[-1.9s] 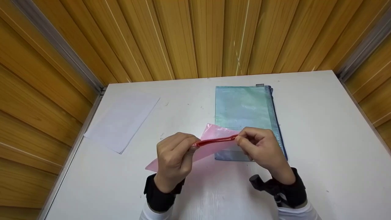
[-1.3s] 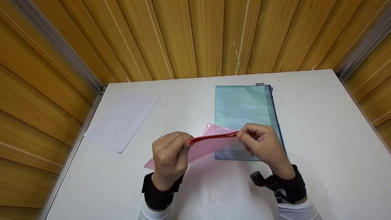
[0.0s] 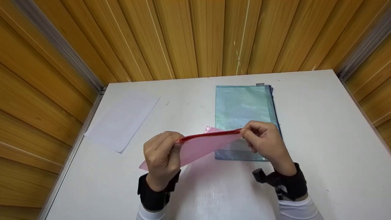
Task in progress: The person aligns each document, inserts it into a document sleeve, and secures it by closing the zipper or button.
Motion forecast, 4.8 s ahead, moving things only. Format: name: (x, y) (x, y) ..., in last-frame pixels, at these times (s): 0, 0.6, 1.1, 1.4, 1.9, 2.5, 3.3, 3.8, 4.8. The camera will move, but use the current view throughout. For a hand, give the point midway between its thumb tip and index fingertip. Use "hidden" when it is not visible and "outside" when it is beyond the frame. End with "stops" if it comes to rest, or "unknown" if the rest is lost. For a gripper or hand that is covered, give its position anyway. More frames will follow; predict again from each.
left hand: (188, 142) (184, 141) (180, 140) (178, 140) (175, 139) (171, 139) (169, 139) (166, 139) (163, 138)
right hand: (245, 138) (247, 136) (248, 134) (248, 133) (250, 133) (252, 131) (253, 131) (255, 130) (260, 129)

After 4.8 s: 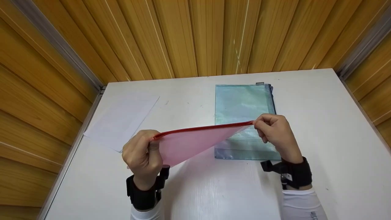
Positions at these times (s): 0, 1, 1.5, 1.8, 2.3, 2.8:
pink zippered document sleeve: (193, 142) (192, 141) (191, 139) (192, 140) (198, 149) (201, 122)
left hand: (162, 137) (156, 138) (158, 135) (162, 137) (186, 142) (174, 125)
right hand: (259, 128) (263, 126) (257, 125) (258, 122) (226, 143) (239, 130)

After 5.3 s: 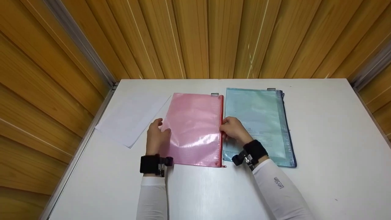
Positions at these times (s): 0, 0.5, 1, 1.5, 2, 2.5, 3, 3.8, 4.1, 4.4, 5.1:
white printed paper document: (133, 117) (133, 117) (133, 117) (133, 117) (133, 117) (131, 122) (131, 124) (156, 133) (166, 132) (183, 128) (214, 128)
left hand: (168, 126) (170, 128) (169, 129) (152, 132) (142, 143) (143, 146) (142, 141) (166, 153) (180, 157) (199, 158) (223, 128)
right hand: (224, 130) (221, 130) (222, 131) (212, 130) (188, 138) (174, 145) (173, 147) (173, 141) (187, 139) (203, 133) (218, 133)

